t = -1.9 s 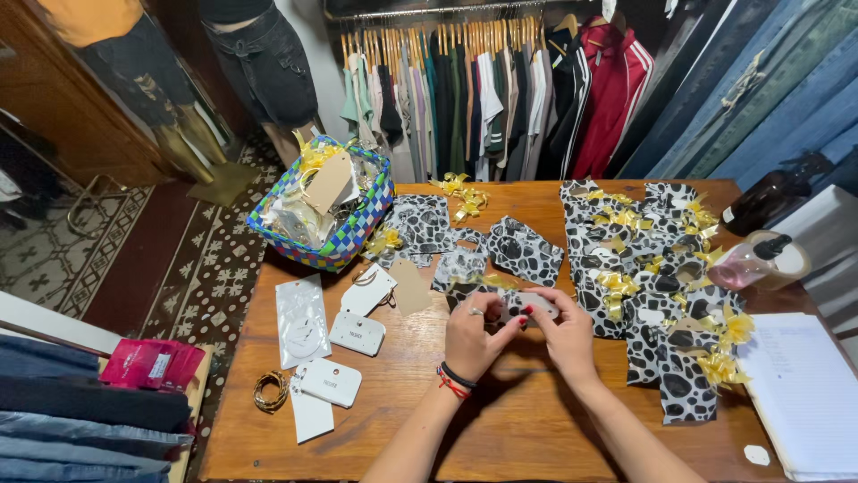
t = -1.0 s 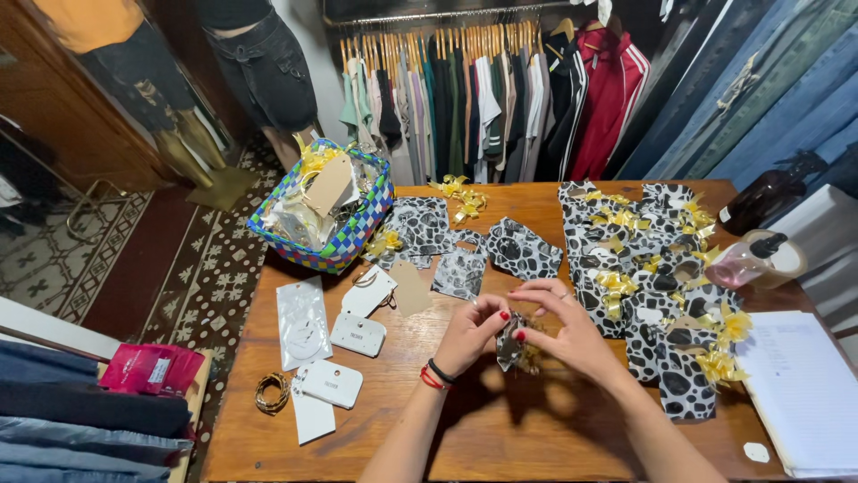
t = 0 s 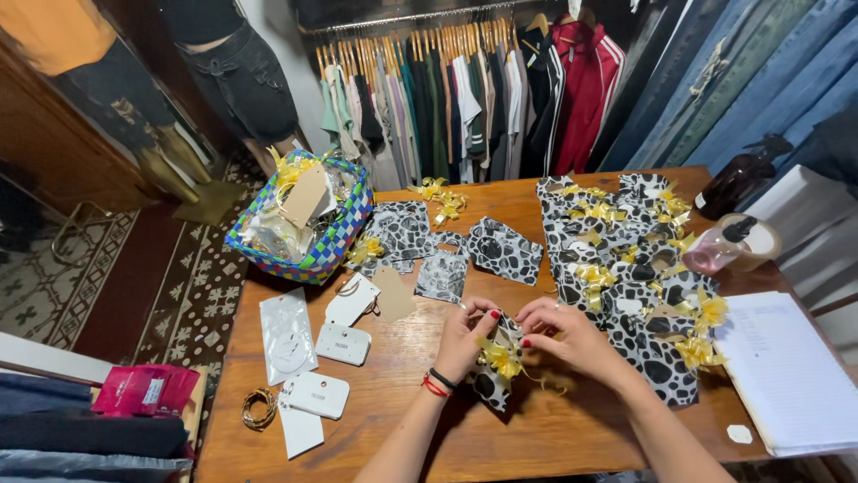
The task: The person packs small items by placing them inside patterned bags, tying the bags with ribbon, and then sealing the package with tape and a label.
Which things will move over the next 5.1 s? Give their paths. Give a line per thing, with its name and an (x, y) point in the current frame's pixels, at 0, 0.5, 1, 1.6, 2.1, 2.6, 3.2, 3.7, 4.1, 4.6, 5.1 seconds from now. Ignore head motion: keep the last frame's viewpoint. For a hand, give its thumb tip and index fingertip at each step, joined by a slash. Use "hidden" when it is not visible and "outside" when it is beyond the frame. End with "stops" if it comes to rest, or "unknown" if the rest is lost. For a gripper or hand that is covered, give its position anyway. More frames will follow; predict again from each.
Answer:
patterned gift bag with yellow bow: (496, 365) (545, 361) (583, 373) (583, 364) (582, 336) (587, 321) stops
black-and-white patterned bag: (505, 251) (505, 251) (505, 251) (505, 251) (505, 251) (505, 251) (505, 251) (505, 251) (498, 250) (473, 295) (475, 290)
black-and-white patterned bag: hidden hidden hidden hidden hidden hidden hidden hidden hidden (434, 267) (448, 279)
left hand: (496, 312)/(497, 309) (529, 325)/(529, 325) (574, 336)/(574, 335) (564, 329)/(569, 334) (553, 302)/(559, 307) (515, 306)/(524, 306) (449, 341)/(461, 342) (410, 355)/(424, 357) (425, 344)/(438, 347) (461, 281)/(445, 275) (464, 292)/(434, 279)
right hand: (523, 338)/(523, 336) (568, 326)/(569, 331) (586, 350)/(580, 351) (594, 318)/(594, 319) (604, 299)/(594, 284) (597, 284)/(585, 269) (466, 275)/(462, 270) (485, 216)/(477, 199) (501, 240)/(498, 219) (474, 274)/(480, 270) (492, 279)/(495, 279)

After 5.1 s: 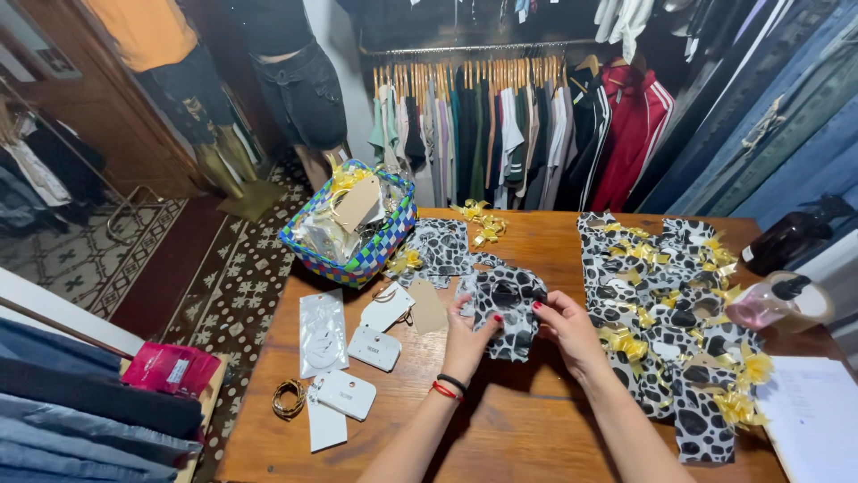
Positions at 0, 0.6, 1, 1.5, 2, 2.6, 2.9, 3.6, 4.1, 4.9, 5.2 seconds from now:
black-and-white patterned bag: (511, 314) (500, 311) (508, 312) (533, 322) (558, 309) (522, 324) (519, 328) (466, 311) (470, 308) (490, 314) (479, 329)
black-and-white patterned bag: (492, 298) (485, 299) (502, 304) (491, 331) (477, 342) (511, 353) stops
left hand: (500, 314)/(470, 297) (486, 324)/(481, 324) (518, 318)/(503, 311) (466, 305)/(473, 304) (446, 316)/(449, 315) (532, 313)/(521, 313) (524, 316)/(510, 322) (460, 296)/(454, 287) (465, 293)/(457, 283) (490, 301)/(484, 290) (474, 312)/(468, 298)
right hand: (530, 304)/(532, 305) (530, 297)/(531, 298) (519, 324)/(521, 327) (555, 312)/(551, 312) (598, 297)/(593, 293) (562, 297)/(563, 290) (532, 318)/(533, 312) (560, 336)/(562, 333) (573, 402)/(567, 407) (808, 340)/(797, 337) (842, 341)/(833, 325)

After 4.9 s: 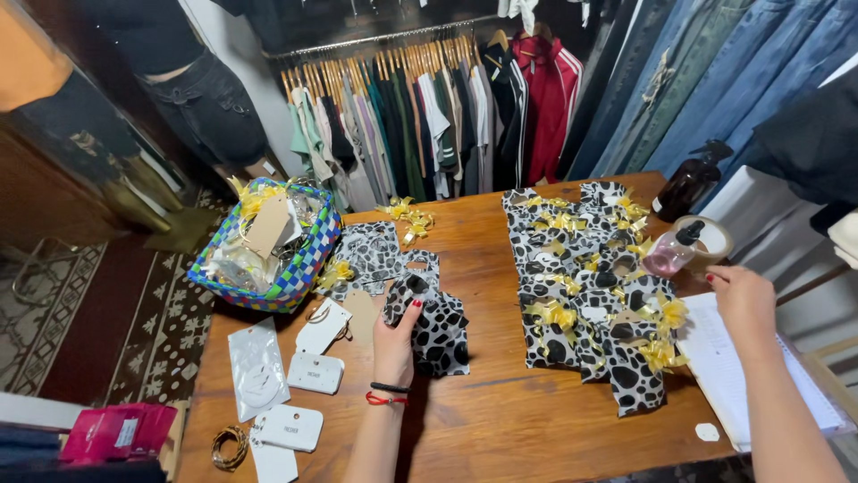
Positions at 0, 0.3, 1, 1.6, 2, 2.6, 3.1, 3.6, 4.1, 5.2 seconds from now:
black-and-white patterned bag: (421, 313) (415, 329) (419, 343) (455, 317) (455, 324) (438, 325) (448, 328) (444, 333) (478, 333) (462, 371)
black-and-white patterned bag: (446, 347) (446, 347) (460, 343) (438, 296) (435, 300) (416, 298) (421, 301) (421, 302) (436, 305) (436, 305)
left hand: (418, 301)/(413, 289) (405, 314)/(400, 299) (404, 335)/(396, 306) (471, 322)/(462, 312) (452, 314)/(449, 309) (436, 313)/(430, 315) (442, 314)/(434, 315) (437, 321)/(435, 314) (499, 371)/(478, 324) (440, 330)/(443, 328)
right hand: (714, 274)/(706, 273) (736, 273)/(727, 260) (470, 321)/(465, 315) (472, 326)/(475, 310) (474, 309)/(490, 317) (590, 310)/(585, 289) (725, 268)/(727, 268) (750, 271)/(737, 261) (481, 320)/(477, 313) (464, 333)/(459, 323)

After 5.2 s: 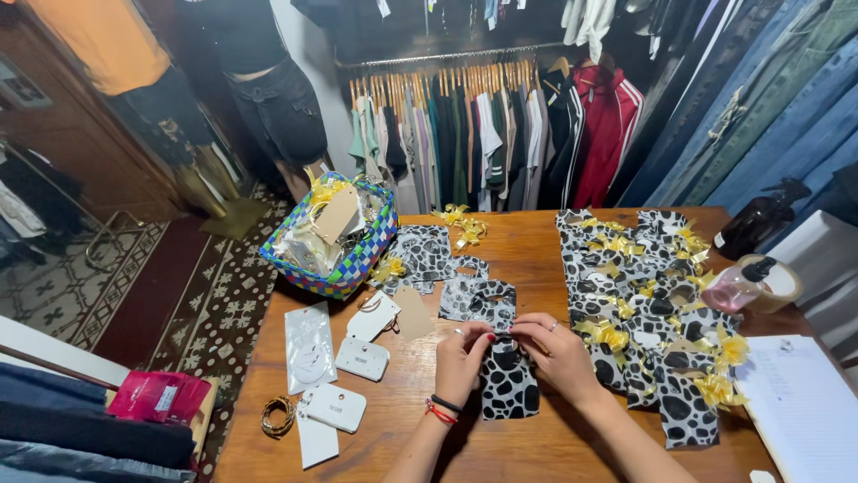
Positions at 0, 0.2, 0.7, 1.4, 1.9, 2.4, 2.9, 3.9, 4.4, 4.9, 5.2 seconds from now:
black-and-white patterned bag: (509, 377) (506, 378) (503, 385) (502, 387) (509, 397) (521, 375) (538, 394) (505, 385) (493, 363) (501, 354) (500, 355)
left hand: (491, 334)/(494, 333) (485, 336)/(488, 332) (490, 341)/(488, 328) (481, 342)/(490, 337) (486, 348)/(495, 348) (497, 333)/(492, 340) (524, 343)/(523, 344) (495, 336)/(496, 339) (482, 326)/(482, 329) (492, 320)/(490, 327) (493, 314)/(493, 320)
right hand: (516, 340)/(511, 330) (517, 336)/(507, 331) (512, 335)/(508, 337) (511, 349)/(501, 337) (512, 351)/(504, 343) (518, 343)/(508, 328) (542, 341)/(535, 336) (505, 333)/(498, 334) (500, 341)/(496, 342) (509, 365)/(506, 352) (514, 368)/(510, 349)

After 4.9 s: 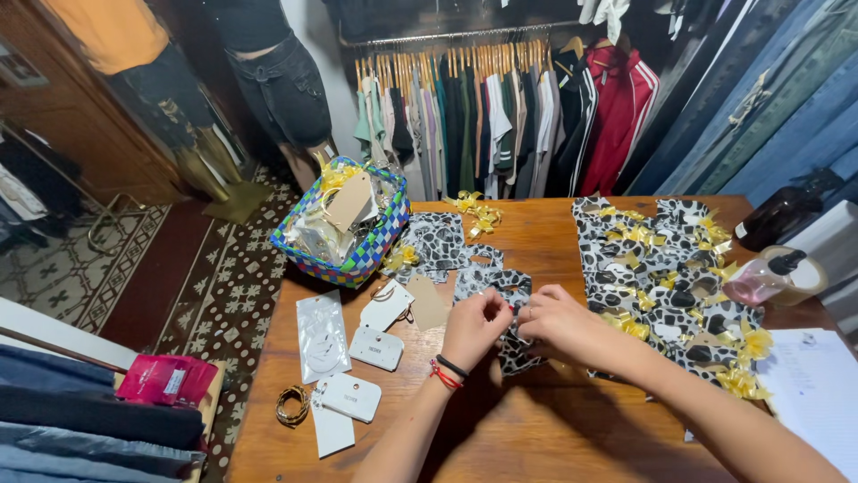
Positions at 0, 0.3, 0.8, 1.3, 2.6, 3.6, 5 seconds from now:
black-and-white patterned bag: (517, 343) (516, 343) (526, 318) (524, 310) (526, 309) (525, 327) (530, 339)
white card with bracelets: (386, 306) (386, 306) (386, 306) (386, 306) (410, 309) (548, 280) (546, 296)
left hand: (509, 308)/(506, 316) (510, 302)/(510, 309) (547, 347)/(499, 282) (529, 344)/(495, 285) (530, 340)/(517, 317) (541, 347)/(496, 297) (560, 369)/(510, 294)
right hand: (526, 354)/(523, 341) (529, 356)/(526, 338) (518, 320)/(509, 322) (519, 293)/(505, 278) (394, 300)/(385, 294) (576, 270)/(562, 263) (567, 281)/(558, 274)

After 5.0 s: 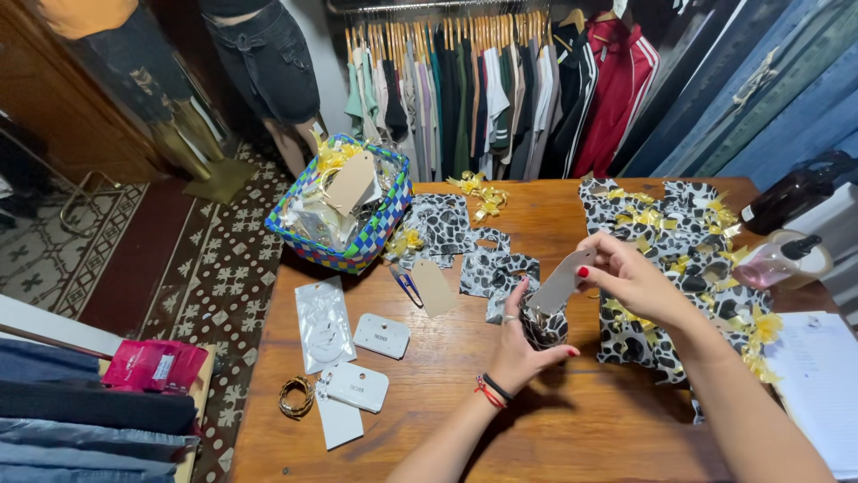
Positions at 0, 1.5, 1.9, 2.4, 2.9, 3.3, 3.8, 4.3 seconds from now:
black-and-white patterned bag: (543, 326) (552, 346) (538, 339) (545, 400) (549, 358) (546, 360) (552, 370) (550, 383)
white card with bracelets: (560, 282) (570, 301) (550, 310) (585, 399) (556, 319) (563, 321) (560, 332) (557, 337)
left hand: (575, 356)/(522, 280) (539, 314)/(542, 315) (532, 305)/(533, 310) (564, 397)/(554, 354) (546, 333)/(540, 297) (546, 335)/(555, 317) (556, 353)/(542, 337) (555, 351)/(548, 352)
right hand: (582, 267)/(573, 259) (584, 292)/(570, 279) (568, 306)/(550, 297) (578, 372)/(586, 386) (579, 343)/(584, 327) (569, 349)/(566, 334) (571, 355)/(573, 346) (562, 358)/(548, 317)

